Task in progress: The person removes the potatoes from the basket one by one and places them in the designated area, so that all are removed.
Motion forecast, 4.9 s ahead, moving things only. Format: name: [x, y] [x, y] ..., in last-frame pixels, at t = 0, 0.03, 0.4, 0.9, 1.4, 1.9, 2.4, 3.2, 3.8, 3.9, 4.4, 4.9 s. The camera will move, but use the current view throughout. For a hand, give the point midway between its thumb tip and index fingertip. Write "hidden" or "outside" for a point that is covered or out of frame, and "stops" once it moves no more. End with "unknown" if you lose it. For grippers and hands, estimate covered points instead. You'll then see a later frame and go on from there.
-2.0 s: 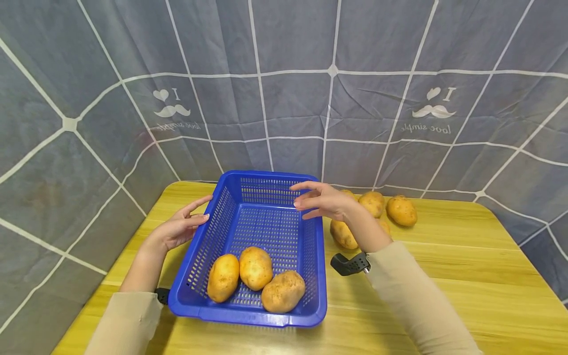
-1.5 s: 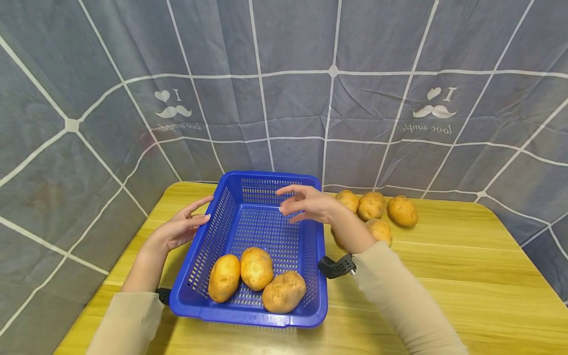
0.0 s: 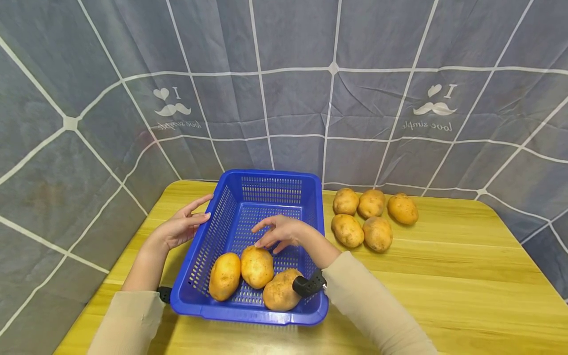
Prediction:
yellow potato: [257, 267] [257, 267] [257, 267] [257, 267] [257, 266] [257, 263] [254, 257] [261, 247] [268, 244] [271, 243] [284, 240] [306, 237]
right hand: [250, 241] [250, 241] [249, 251] [248, 255] [248, 258] [247, 255] [246, 249] [254, 237] [263, 233] [264, 232] [279, 229] [301, 225]

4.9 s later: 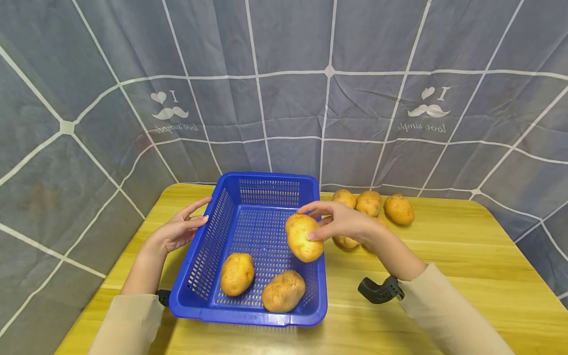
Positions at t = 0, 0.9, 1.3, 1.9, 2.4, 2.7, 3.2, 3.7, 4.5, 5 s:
yellow potato: [304, 238] [343, 236] [361, 240] [381, 243] [392, 243] [399, 244] [411, 245] [409, 245] [405, 239] [404, 238]
right hand: [300, 226] [341, 225] [359, 230] [380, 233] [395, 234] [401, 234] [410, 235] [408, 236] [405, 229] [407, 227]

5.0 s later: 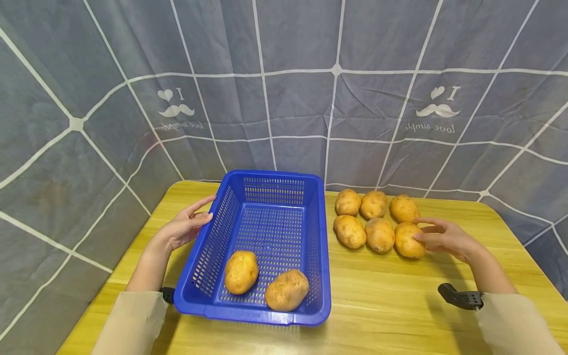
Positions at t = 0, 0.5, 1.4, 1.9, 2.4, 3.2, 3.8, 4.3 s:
right hand: [413, 229] [414, 212] [345, 194] [293, 205] [261, 219] [238, 246] [234, 262] [231, 266]

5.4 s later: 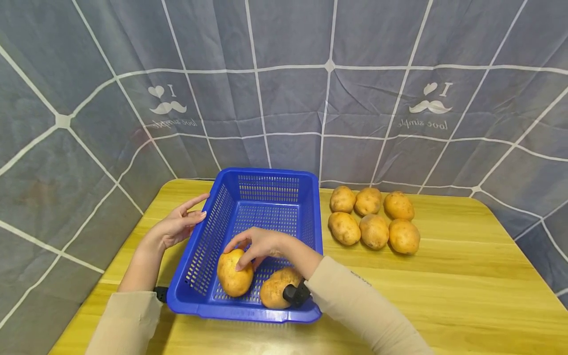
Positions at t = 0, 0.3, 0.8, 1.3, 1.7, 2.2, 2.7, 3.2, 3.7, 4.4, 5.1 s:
yellow potato: [235, 272] [234, 265] [243, 250] [253, 239] [260, 236] [277, 234] [306, 241] [337, 247] [349, 257] [357, 266] [357, 268]
right hand: [227, 264] [228, 255] [239, 239] [249, 228] [259, 224] [276, 221] [305, 230] [339, 239] [350, 249] [358, 257] [356, 259]

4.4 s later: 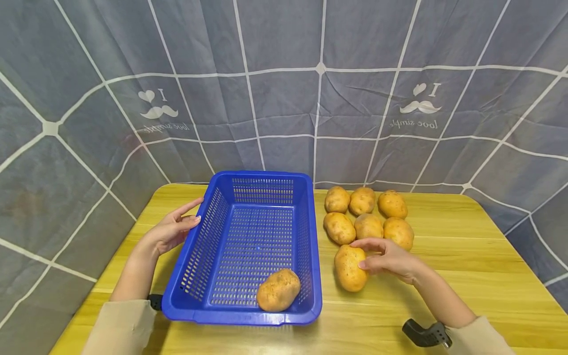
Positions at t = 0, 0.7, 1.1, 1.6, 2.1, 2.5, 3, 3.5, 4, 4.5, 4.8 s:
right hand: [353, 257] [351, 259] [351, 257] [351, 255] [355, 253] [361, 244] [353, 230] [324, 221] [287, 220] [258, 234] [251, 253]

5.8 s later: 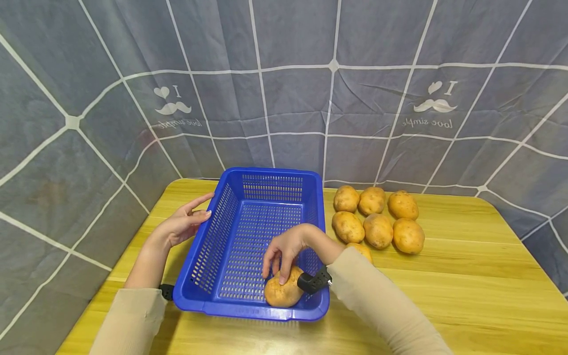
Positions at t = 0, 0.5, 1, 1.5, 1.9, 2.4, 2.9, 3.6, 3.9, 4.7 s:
brownish oblong potato: [285, 287] [284, 287] [284, 286] [273, 279] [265, 265] [262, 254] [264, 246] [270, 239] [273, 237] [291, 234]
right hand: [272, 283] [272, 285] [272, 284] [262, 274] [256, 259] [253, 245] [256, 235] [264, 226] [267, 225] [286, 219]

